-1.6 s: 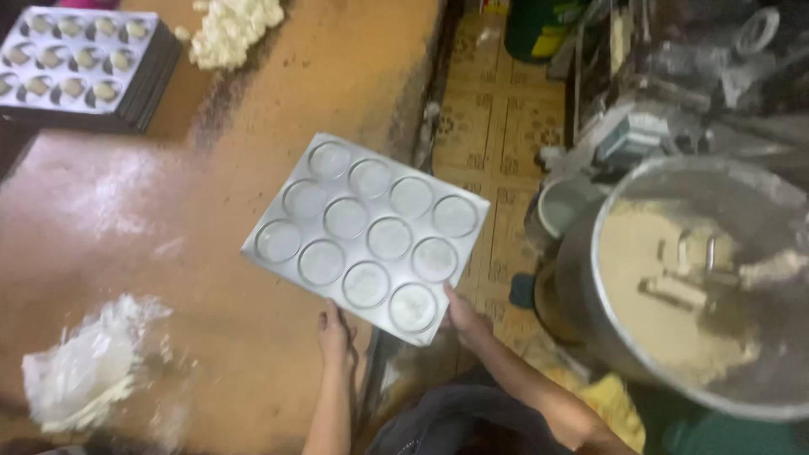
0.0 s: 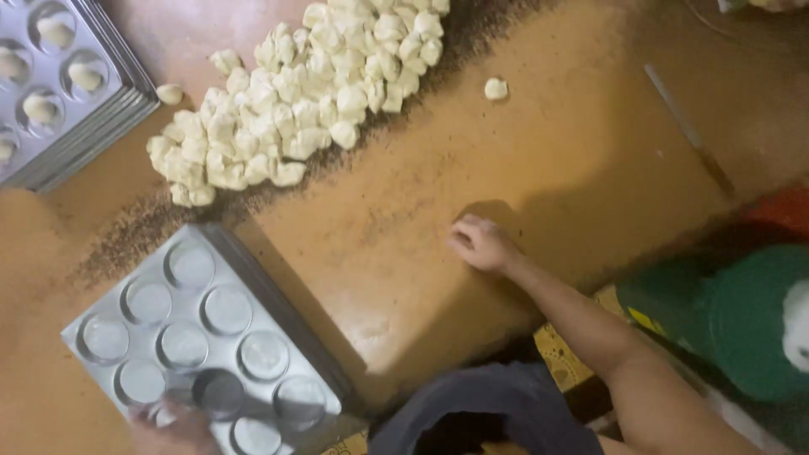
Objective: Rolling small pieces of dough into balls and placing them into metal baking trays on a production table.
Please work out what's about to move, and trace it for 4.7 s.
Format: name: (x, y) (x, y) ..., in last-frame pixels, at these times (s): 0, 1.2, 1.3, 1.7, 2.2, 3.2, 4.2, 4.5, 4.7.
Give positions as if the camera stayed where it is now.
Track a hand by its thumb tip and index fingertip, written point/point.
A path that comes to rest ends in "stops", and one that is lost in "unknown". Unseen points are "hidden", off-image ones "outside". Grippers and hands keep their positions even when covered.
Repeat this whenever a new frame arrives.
small dough piece: (463, 238) (494, 229) (478, 200) (483, 180) (444, 133) (277, 236) (197, 271) stops
small dough piece: hidden (375, 257) (375, 240) (369, 238) (352, 188) (273, 279) (152, 308) stops
small dough piece: hidden hidden hidden hidden hidden hidden (398, 223) (516, 227) (493, 185)
small dough piece: hidden hidden hidden hidden hidden hidden (224, 140) (337, 234) (352, 248)
left hand: (161, 391)/(139, 402) (381, 252)/(376, 249) (391, 223)/(381, 207) (392, 223)/(382, 226) (372, 173)/(367, 168) (275, 279)/(270, 271) (261, 146)/(253, 127) (345, 231)/(334, 231) (375, 228)/(362, 222)
right hand: (450, 244)/(455, 238) (477, 238)/(492, 220) (448, 191)/(457, 180) (457, 181)/(465, 179) (424, 136)/(422, 130) (288, 246)/(270, 227) (408, 232)/(402, 228) (505, 235)/(516, 223) (467, 179)/(480, 177)

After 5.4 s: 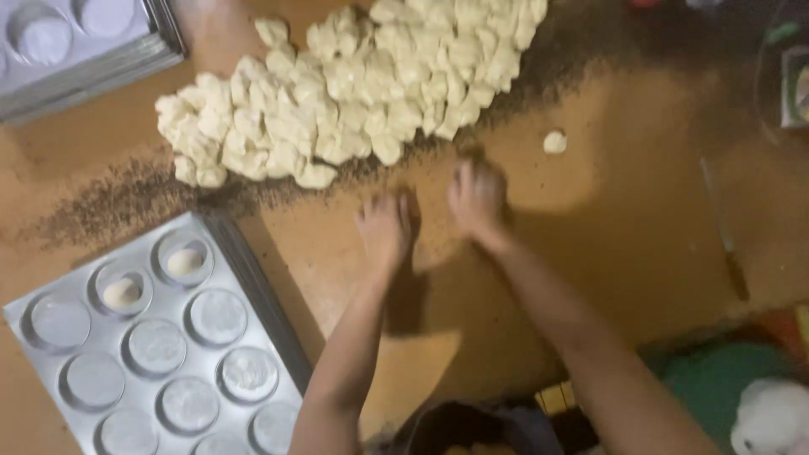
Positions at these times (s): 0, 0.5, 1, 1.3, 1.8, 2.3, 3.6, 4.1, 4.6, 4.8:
small dough piece: (477, 192) (466, 214) (481, 210) (456, 168) (229, 298) (220, 312) stops
small dough piece: (387, 221) (387, 242) (354, 270) (349, 218) (189, 326) (157, 344) stops
small dough piece: hidden hidden hidden hidden hidden (310, 170) (483, 173) (457, 139) (339, 278) (248, 382)
small dough piece: hidden hidden hidden hidden hidden hidden (365, 197) (380, 170) (337, 321) (204, 393)
left hand: (403, 205)/(395, 203) (393, 220)/(386, 213) (378, 252)/(372, 244) (368, 195)/(354, 193) (204, 331)/(180, 325) (263, 299)/(238, 290) (394, 179)/(382, 182) (395, 175)/(391, 160) (349, 331)/(336, 316) (220, 385)/(194, 387)
right hand: (453, 178)/(461, 164) (444, 194)/(449, 178) (460, 219)/(458, 206) (425, 168)/(430, 154) (223, 313)/(209, 305) (315, 180)/(302, 168) (455, 173)/(459, 163) (435, 153)/(435, 140) (339, 292)/(332, 279) (248, 390)/(249, 383)

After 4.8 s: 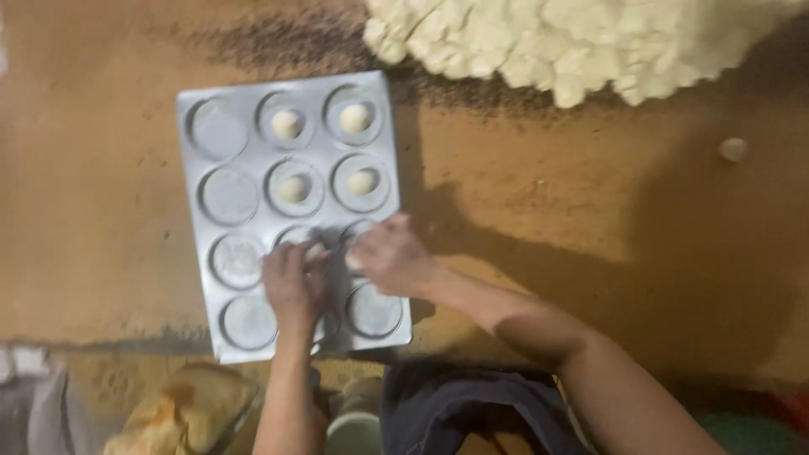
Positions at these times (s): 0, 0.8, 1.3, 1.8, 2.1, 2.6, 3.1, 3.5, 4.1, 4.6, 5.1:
small dough piece: (315, 253) (296, 264) stops
small dough piece: hidden (601, 210) (624, 239) (640, 208) (618, 221) (622, 195) (572, 189) (366, 319) (374, 327) stops
small dough piece: hidden (589, 72) (487, 221) (507, 182) (501, 209) (480, 203) (488, 221) (305, 318) (304, 330) stops
small dough piece: hidden hidden hidden hidden hidden hidden hidden hidden (619, 29) (650, 312) (612, 232)
small dough piece: hidden hidden hidden hidden hidden hidden hidden hidden hidden (492, 139) (521, 220)
left hand: (334, 251)/(315, 241) (609, 81)/(591, 63) (525, 208)/(518, 187) (542, 176)/(532, 166) (534, 207)/(530, 203) (514, 194)/(507, 186) (503, 235)/(508, 213) (315, 320)/(304, 311) (495, 193)/(495, 178) (504, 138)/(498, 142) (555, 214)/(541, 212)
right hand: (366, 263)/(373, 256) (650, 196)/(645, 195) (616, 204)/(629, 200) (628, 188)/(638, 182) (613, 213)/(613, 202) (604, 194)/(613, 184) (568, 199)/(570, 169) (366, 328)/(363, 311) (620, 26)/(612, 32) (648, 313)/(651, 305) (591, 212)/(603, 211)

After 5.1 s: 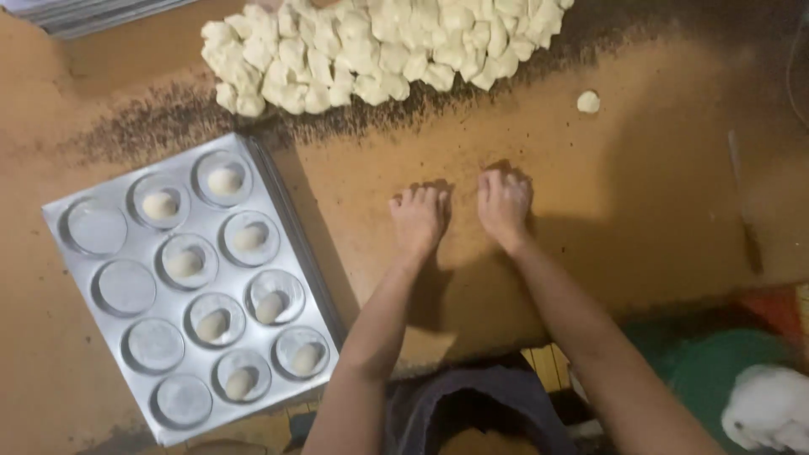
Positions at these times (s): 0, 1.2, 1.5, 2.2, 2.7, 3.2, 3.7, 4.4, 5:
small dough piece: (503, 198) (539, 127) (507, 141) (103, 223) stops
small dough piece: (420, 212) (371, 178) (386, 179) (124, 286) stops
small dough piece: hidden hidden hidden hidden (483, 24) (548, 263) (523, 165) (523, 207) (540, 137)
small dough piece: hidden hidden hidden hidden hidden (399, 90) (421, 201) (398, 226) (362, 203)
left hand: (445, 198)/(435, 200) (392, 162)/(384, 159) (404, 186)/(406, 175) (149, 288)/(85, 283) (348, 153)/(339, 138) (395, 129)/(400, 99) (450, 187)/(433, 181) (421, 210)/(419, 201) (382, 184)/(372, 177)
right hand: (479, 186)/(489, 182) (515, 125)/(517, 111) (499, 150)/(500, 128) (120, 197)/(99, 176) (457, 45)/(479, 44) (559, 262)/(562, 252) (492, 157)/(509, 150) (506, 194)/(510, 184) (518, 133)/(520, 118)

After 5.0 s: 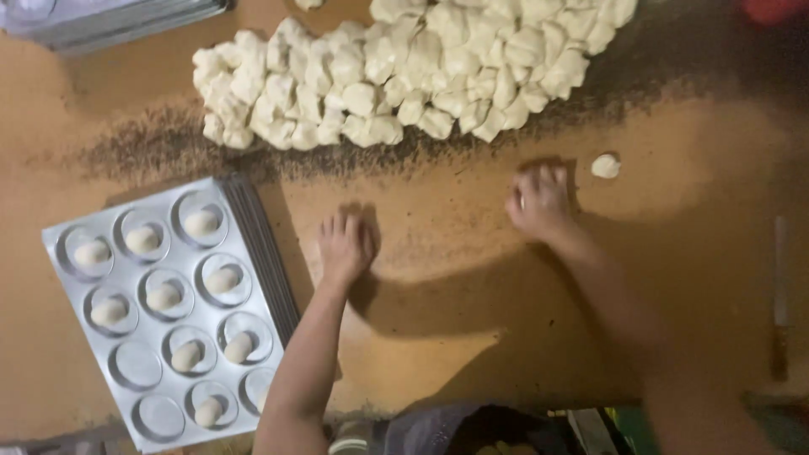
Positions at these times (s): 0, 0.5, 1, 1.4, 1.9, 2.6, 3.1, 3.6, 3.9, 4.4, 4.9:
twelve-cup metal baking tray: (173, 320) (173, 320) (173, 320) (173, 320) (148, 361) outside outside outside stops
stack of metal baking trays: (183, 320) (183, 320) (183, 320) (183, 320) (183, 320) (183, 320) (191, 304) (169, 310) stops
small dough piece: (201, 222) (201, 222) (201, 222) (201, 222) (171, 257) hidden hidden hidden hidden outside hidden
small dough piece: (142, 239) (142, 239) (142, 239) (142, 239) (119, 265) hidden hidden hidden hidden outside hidden
small dough piece: (221, 281) (221, 281) (221, 281) (221, 281) (181, 316) outside hidden hidden hidden outside hidden
small dough piece: (162, 297) (162, 297) (162, 297) (162, 297) (137, 315) hidden hidden hidden hidden outside hidden
small dough piece: (238, 346) (238, 346) (238, 346) (238, 346) (203, 375) outside hidden hidden hidden outside hidden
small dough piece: (186, 355) (186, 355) (186, 355) (186, 355) (149, 379) outside hidden hidden hidden outside hidden
small dough piece: (269, 394) (269, 394) (269, 394) (269, 394) outside outside hidden hidden hidden outside hidden
small dough piece: (207, 411) (207, 411) (207, 411) (207, 411) (174, 432) outside hidden hidden hidden outside hidden
small dough piece: (92, 253) (92, 253) (92, 253) (92, 253) (67, 279) hidden hidden hidden hidden outside hidden
small dough piece: (109, 311) (109, 311) (109, 311) (109, 311) (77, 331) hidden hidden hidden hidden outside hidden
small dough piece: (537, 200) (456, 234) (139, 359) (148, 358) (104, 381) outside hidden hidden hidden outside hidden
small dough piece: (346, 240) (375, 285) (155, 409) (162, 404) (118, 425) outside hidden hidden hidden outside hidden
small dough piece: hidden hidden hidden hidden hidden hidden hidden (389, 103) (457, 228) (505, 210) (531, 194)
small dough piece: hidden hidden hidden hidden hidden hidden hidden (339, 112) (380, 207) (372, 237) (373, 195)
left hand: (367, 224)/(358, 216) (388, 295)/(377, 272) (162, 401)/(144, 399) (269, 425)/(259, 420) (220, 449)/(213, 449) outside (120, 342)/(102, 330) (350, 135)/(340, 103) (378, 218)/(374, 194) (386, 238)/(378, 220) (397, 188)/(385, 186)
right hand: (513, 193)/(516, 179) (447, 238)/(444, 215) (147, 367)/(123, 354) (330, 328)/(328, 326) (253, 349)/(252, 334) (262, 354)/(272, 330) (311, 349)/(311, 320) (380, 120)/(365, 104) (455, 237)/(461, 216) (481, 207)/(500, 207) (506, 192)/(512, 183)

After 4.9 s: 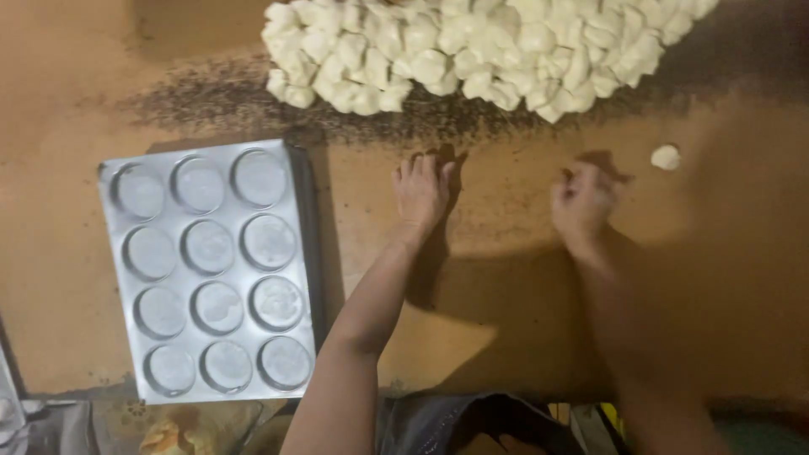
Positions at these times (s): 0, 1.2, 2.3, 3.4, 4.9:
small dough piece: (583, 196) (231, 182) (266, 186) stops
small dough piece: (423, 183) (193, 180) (216, 191) stops
small dough piece: hidden hidden (584, 242) (569, 165) (276, 234)
small dough piece: hidden hidden (407, 242) (419, 182) (215, 241)
left hand: (455, 176)/(440, 174) (205, 177)/(187, 173) (435, 219)/(426, 202) (436, 173)/(429, 169) (299, 273)/(287, 261)
right hand: (561, 190)/(569, 181) (248, 194)/(239, 169) (558, 216)/(569, 213) (541, 156)/(548, 142) (474, 108)/(490, 94)

